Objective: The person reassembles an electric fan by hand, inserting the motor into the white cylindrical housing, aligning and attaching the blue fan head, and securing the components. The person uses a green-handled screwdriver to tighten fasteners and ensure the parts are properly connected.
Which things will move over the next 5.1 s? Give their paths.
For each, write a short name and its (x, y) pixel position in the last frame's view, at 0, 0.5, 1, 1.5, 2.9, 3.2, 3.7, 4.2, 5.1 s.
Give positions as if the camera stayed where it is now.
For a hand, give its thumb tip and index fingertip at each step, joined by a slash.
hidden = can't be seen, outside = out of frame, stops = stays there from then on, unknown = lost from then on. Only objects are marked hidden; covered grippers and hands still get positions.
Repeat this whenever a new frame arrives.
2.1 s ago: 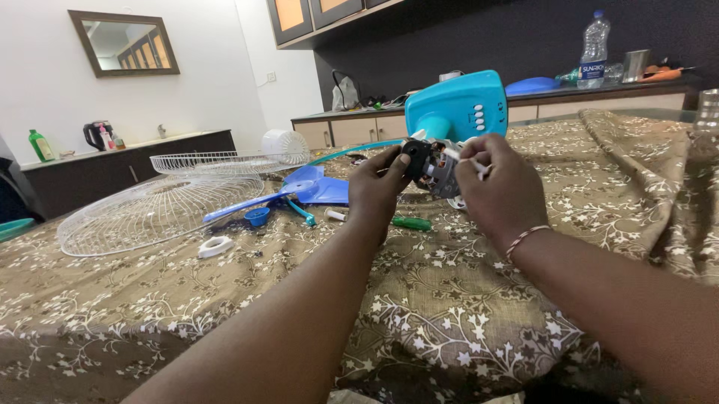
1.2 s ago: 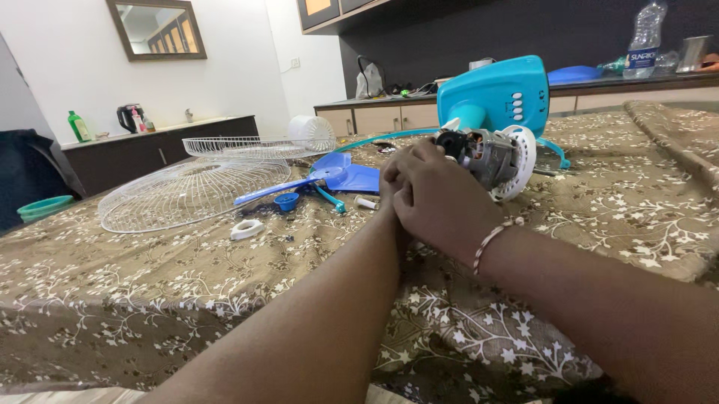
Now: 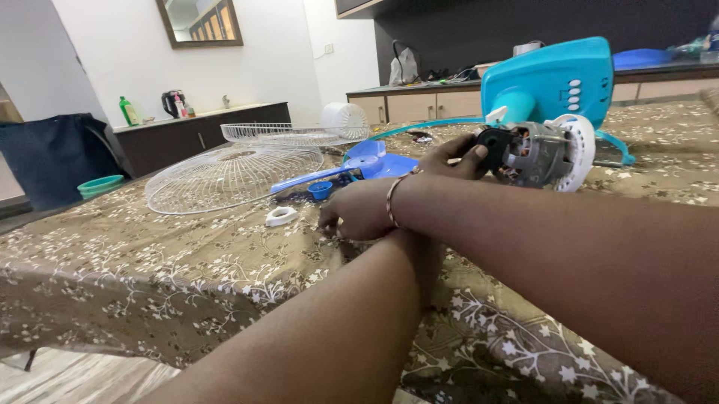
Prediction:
teal fan base with attached motor: (532, 117) (533, 121) (537, 118) (538, 103) (537, 105) (536, 104) (536, 105) (534, 105) (526, 111)
black gearbox cover: (491, 148) (496, 151) (494, 149) (491, 146) (491, 150) (490, 152) (489, 154) (484, 161) (480, 178)
blue fan blade: (363, 163) (363, 163) (363, 163) (363, 163) (377, 158) (385, 147) (403, 154) stops
left hand: (485, 147)/(474, 137) (486, 149)/(477, 139) (432, 134)/(460, 115) (480, 151)/(475, 142) (293, 160)/(285, 161) (303, 134)/(281, 140) (284, 184)/(287, 180) (288, 211)/(274, 189) (333, 220)/(335, 214)
right hand: (342, 237)/(324, 234) (341, 236)/(333, 224) (413, 137)/(405, 127) (489, 167)/(478, 125) (482, 162)/(479, 130) (485, 165)/(478, 133) (483, 167)/(476, 133) (482, 174)/(473, 142) (483, 186)/(478, 140)

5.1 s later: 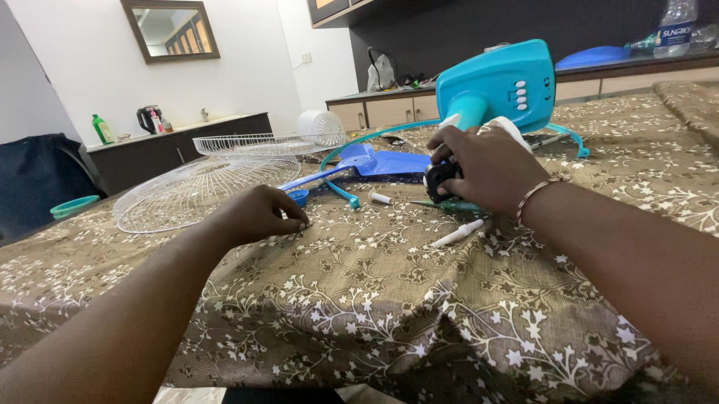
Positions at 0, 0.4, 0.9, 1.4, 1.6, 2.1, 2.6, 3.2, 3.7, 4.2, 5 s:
black gearbox cover: (442, 180) (442, 182) (425, 223) (432, 222) (433, 209) (436, 181) (447, 170) (448, 170) (450, 179) (456, 167) (464, 159)
small metal screw: (307, 224) (303, 190) (425, 183) (456, 162) (468, 156) (475, 148) (470, 163) hidden hidden hidden hidden
left hand: (302, 229)/(304, 223) (325, 201)/(319, 198) (421, 183)/(415, 192) (428, 228)/(430, 209) (426, 219)/(425, 210) (422, 179)/(426, 175) (417, 170)/(420, 172) (438, 193)/(435, 196) (436, 190)/(435, 164) (438, 158)/(443, 144) (454, 167)/(447, 140)
right hand: (446, 188)/(437, 142) (446, 193)/(440, 132) (429, 201)/(429, 179) (468, 163)/(462, 154) (482, 154)/(477, 147) (487, 150)/(482, 147) (472, 165)/(472, 167) (465, 175)/(462, 176) (470, 187)/(471, 188) (471, 179)/(471, 186) (473, 170)/(488, 177)

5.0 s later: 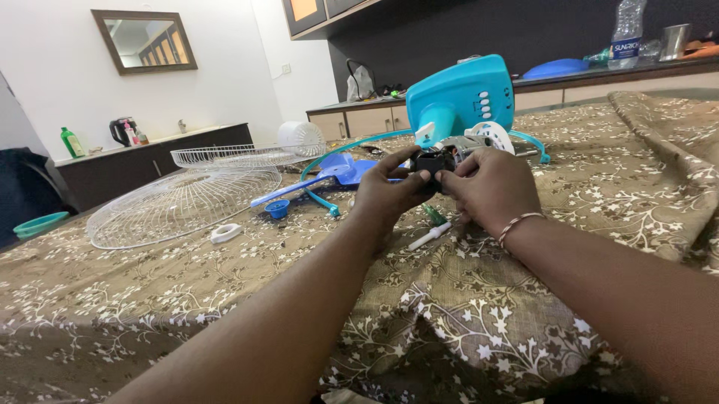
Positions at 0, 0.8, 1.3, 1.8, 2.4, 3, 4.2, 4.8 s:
right hand: (441, 177)/(456, 183) (434, 177)/(458, 179) (433, 173)/(454, 173) (443, 170)/(440, 160) (440, 172)/(442, 159) (438, 171)/(440, 161) (439, 166)/(449, 159) (440, 170)/(448, 160)

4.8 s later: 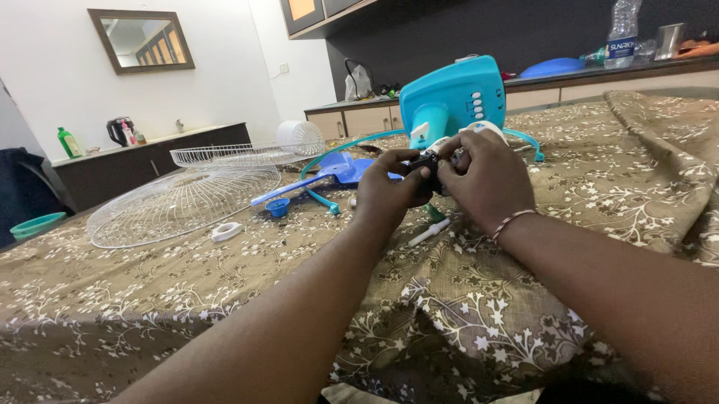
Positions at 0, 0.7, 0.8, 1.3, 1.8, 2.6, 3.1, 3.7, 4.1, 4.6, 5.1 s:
green-handled screwdriver: (434, 212) (434, 212) (434, 212) (434, 206) (473, 174) (476, 170) (462, 170) (467, 166) (447, 167) (454, 175) (452, 171)
right hand: (442, 166)/(450, 157) (444, 164)/(455, 168) (437, 184)/(452, 191) (431, 213)/(456, 209) (482, 183)/(490, 176) (477, 178)/(487, 171) (477, 172)/(481, 191) (477, 165)/(495, 179) (452, 175)/(467, 215) (463, 169)/(444, 179) (465, 160)/(467, 192)

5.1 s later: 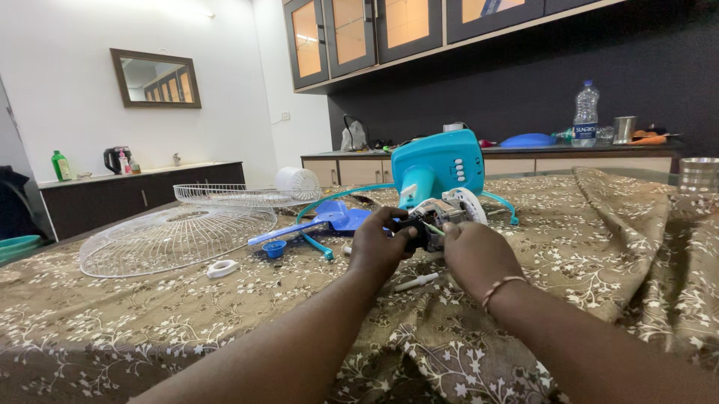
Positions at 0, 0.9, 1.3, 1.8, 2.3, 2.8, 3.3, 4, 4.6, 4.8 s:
right hand: (448, 223)/(449, 251) (441, 225)/(441, 249) (441, 223)/(452, 255) (433, 233)/(446, 238) (440, 224)/(432, 230) (439, 226)/(446, 246) (432, 229)/(438, 235) (437, 229)/(439, 239) (440, 233)/(439, 239) (457, 243)/(464, 253)

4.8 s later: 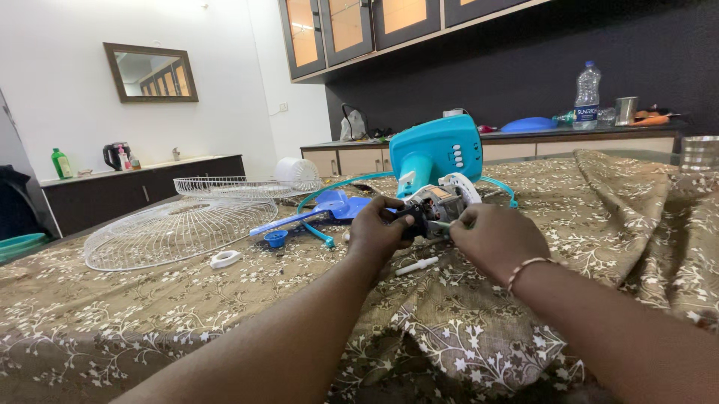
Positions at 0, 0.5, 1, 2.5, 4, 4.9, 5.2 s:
long white plastic shaft: (417, 266) (417, 267) (429, 226) (432, 226) (437, 229) (423, 227) (424, 228)
green-handled screwdriver: (446, 224) hidden hidden hidden (446, 258) hidden hidden
right hand: (456, 229)/(464, 239) (435, 264)/(421, 244) (430, 239)/(435, 231) (418, 232)/(428, 234) (444, 206)/(432, 206) (431, 226)/(427, 220) (433, 226)/(431, 221)

